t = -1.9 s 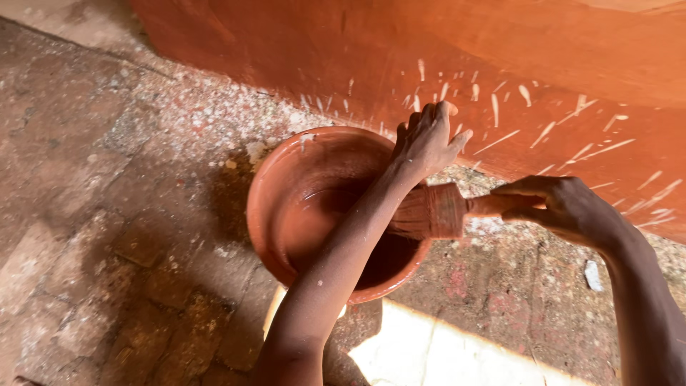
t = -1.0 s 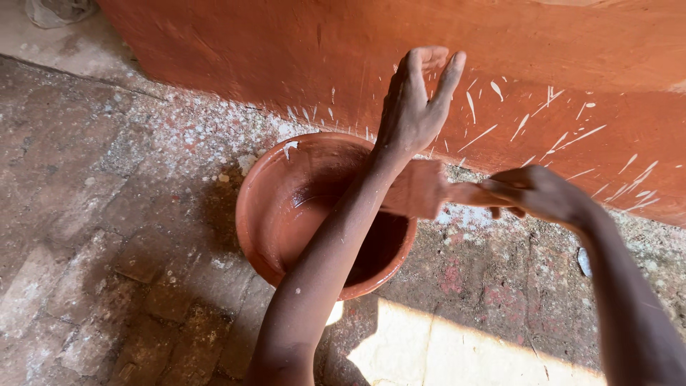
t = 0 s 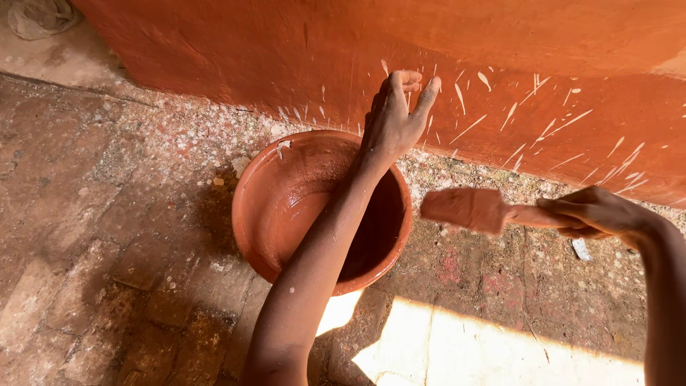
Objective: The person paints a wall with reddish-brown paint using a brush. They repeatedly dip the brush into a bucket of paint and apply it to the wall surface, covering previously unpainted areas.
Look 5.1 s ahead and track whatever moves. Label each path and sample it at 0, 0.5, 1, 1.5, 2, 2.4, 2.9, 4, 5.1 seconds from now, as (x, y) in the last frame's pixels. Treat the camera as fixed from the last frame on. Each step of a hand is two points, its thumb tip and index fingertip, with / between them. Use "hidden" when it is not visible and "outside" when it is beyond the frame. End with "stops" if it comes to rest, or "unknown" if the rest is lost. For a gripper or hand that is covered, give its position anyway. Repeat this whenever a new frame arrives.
wide paint brush coated in reddish-brown paint: (497, 212) (485, 78) (418, 12) outside outside outside outside outside outside
left hand: (436, 85)/(414, 78) (423, 96)/(384, 89) (416, 66)/(411, 50) (434, 73)/(422, 48) (530, 88)/(511, 65) (593, 91)/(573, 64) (504, 46)/(488, 15) (437, 11)/(448, 23) outside
right hand: (544, 203)/(541, 219) (501, 134)/(495, 143) (430, 78)/(426, 70) (466, 22)/outside outside outside outside outside outside

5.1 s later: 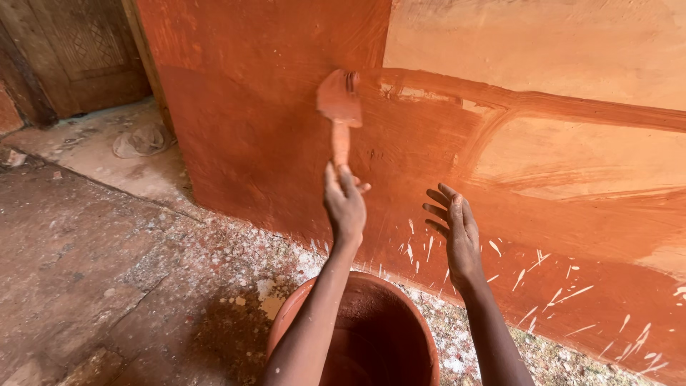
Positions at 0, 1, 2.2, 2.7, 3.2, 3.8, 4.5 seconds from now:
wide paint brush coated in reddish-brown paint: (341, 120) (368, 128) (462, 150) (474, 159) (617, 180) (463, 158) outside
left hand: (343, 168)/(343, 159) (367, 185)/(356, 160) (444, 203)/(445, 181) (451, 231)/(452, 195) (422, 208)/(416, 191) (423, 209)/(415, 194) (470, 223)/(463, 209)
right hand: (458, 198)/(442, 185) (473, 201)/(453, 193) (440, 214)/(453, 184) (477, 206)/(489, 183) (591, 234)/(611, 213) (472, 213)/(470, 195) outside

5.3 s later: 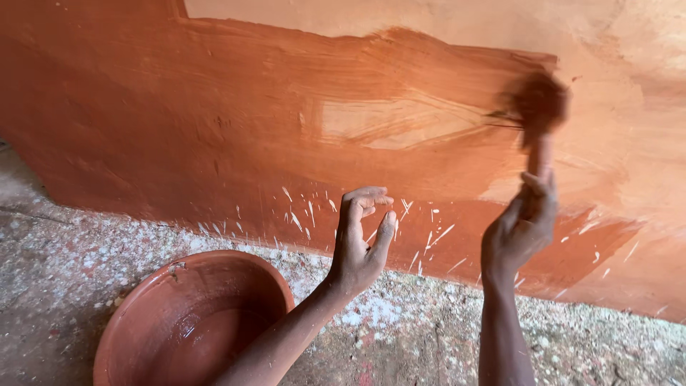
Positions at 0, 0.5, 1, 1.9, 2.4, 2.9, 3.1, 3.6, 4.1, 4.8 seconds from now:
wide paint brush coated in reddish-brown paint: (540, 132) (409, 138) (495, 144) (543, 158) (422, 174) (453, 171) (379, 211) (528, 158) (341, 221) (398, 161)
left hand: (390, 217)/(385, 203) (395, 223)/(390, 206) (381, 220)/(378, 207) (413, 226)/(405, 209) (387, 223)/(383, 207) (366, 211)/(362, 196) (364, 208)/(359, 193) (336, 195)/(331, 180) (310, 184)/(303, 168) (304, 184)/(298, 170)
right hand: (528, 186)/(527, 174) (420, 190)/(415, 179) (512, 198)/(519, 180) (515, 202)/(522, 193) (441, 226)/(441, 218) (455, 224)/(453, 224) (390, 247)/(384, 240) (497, 203)/(501, 194) (363, 250)/(347, 238) (400, 206)/(396, 203)

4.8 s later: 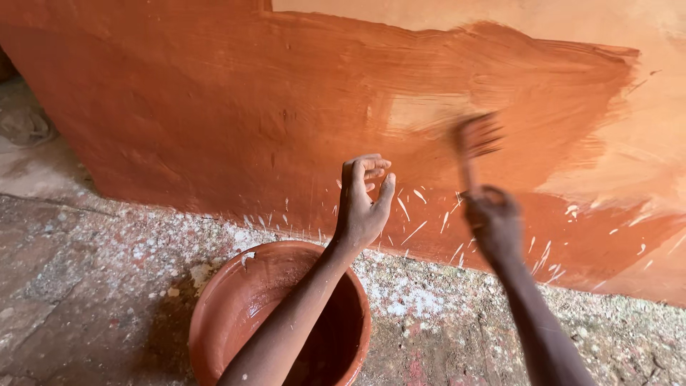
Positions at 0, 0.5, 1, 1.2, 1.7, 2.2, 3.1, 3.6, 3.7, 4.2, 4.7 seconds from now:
wide paint brush coated in reddish-brown paint: (466, 158) (474, 160) (457, 157) (404, 187) (556, 131) (430, 166) (433, 153) (414, 158) (386, 184) (500, 119) (380, 182)
left hand: (391, 178)/(383, 165) (387, 182)/(380, 168) (387, 184)/(380, 171) (392, 185)/(385, 171) (376, 179)/(369, 167) (377, 178)/(369, 168) (374, 175)/(367, 164) (371, 174)/(364, 162) (373, 173)/(365, 160) (356, 171)/(348, 158) (358, 172)/(351, 160)
right hand: (467, 202)/(463, 199) (490, 212)/(485, 195) (456, 198)/(451, 194) (426, 231)/(419, 223) (526, 185)/(525, 181) (451, 218)/(446, 204) (445, 190)/(445, 189) (424, 195)/(423, 197) (402, 215)/(401, 212) (472, 167)/(477, 167) (396, 206)/(395, 205)

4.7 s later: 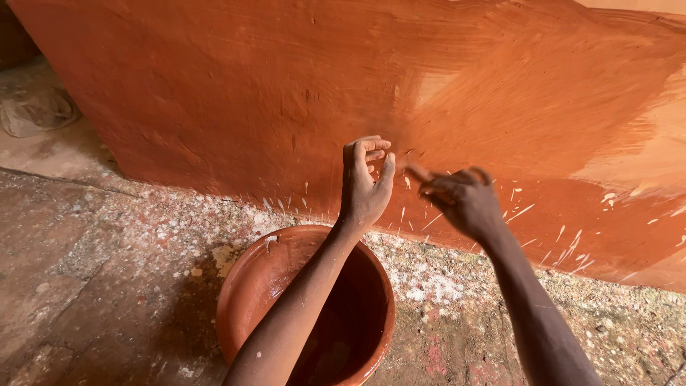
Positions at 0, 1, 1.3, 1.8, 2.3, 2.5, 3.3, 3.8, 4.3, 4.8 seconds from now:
wide paint brush coated in reddish-brown paint: (411, 168) (428, 132) (497, 89) (398, 155) (441, 93) (397, 138) (572, 84) (502, 81) (549, 115) (532, 167)
left hand: (391, 158)/(382, 145) (381, 155)/(373, 143) (375, 152)/(368, 141) (380, 153)/(373, 141) (377, 153)/(370, 141) (379, 155)/(371, 143) (387, 157)/(382, 149) (382, 160)/(379, 151) (401, 167)/(396, 158) (436, 209)/(428, 198)
right hand: (426, 193)/(425, 192) (441, 167)/(439, 167) (468, 147)/(473, 139) (417, 186)/(415, 179) (432, 152)/(429, 146) (408, 175)/(406, 169) (523, 128)/(524, 125) (503, 129)/(505, 121) (545, 148)/(556, 135) (573, 190)/(563, 179)

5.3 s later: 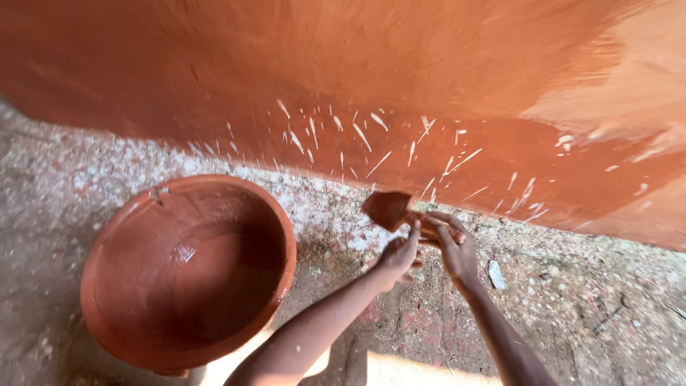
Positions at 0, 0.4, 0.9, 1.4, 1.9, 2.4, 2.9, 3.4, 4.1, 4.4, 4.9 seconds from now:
wide paint brush coated in reddish-brown paint: (405, 213) (421, 180) (393, 221) (421, 199) (381, 195) (388, 181) (400, 158) (460, 171) (459, 153) (380, 146) (457, 152)
left hand: (414, 226)/(417, 255) (425, 269)/(432, 307) (409, 224)/(422, 237) (410, 228)/(401, 218) (382, 204)/(371, 192) (357, 178)/(346, 159) (338, 137)/(331, 126) (327, 134)/(322, 125) (340, 146)/(333, 136) (342, 148)/(334, 137) (327, 141)/(321, 132)
right hand: (437, 221)/(426, 214) (439, 186)/(431, 187) (430, 221)/(417, 216) (413, 228)/(410, 226) (405, 214)/(407, 197) (393, 219)/(403, 191) (390, 197)/(412, 171) (438, 190)/(459, 193) (429, 180)/(465, 177) (371, 186)/(390, 159) (449, 170)/(459, 171)

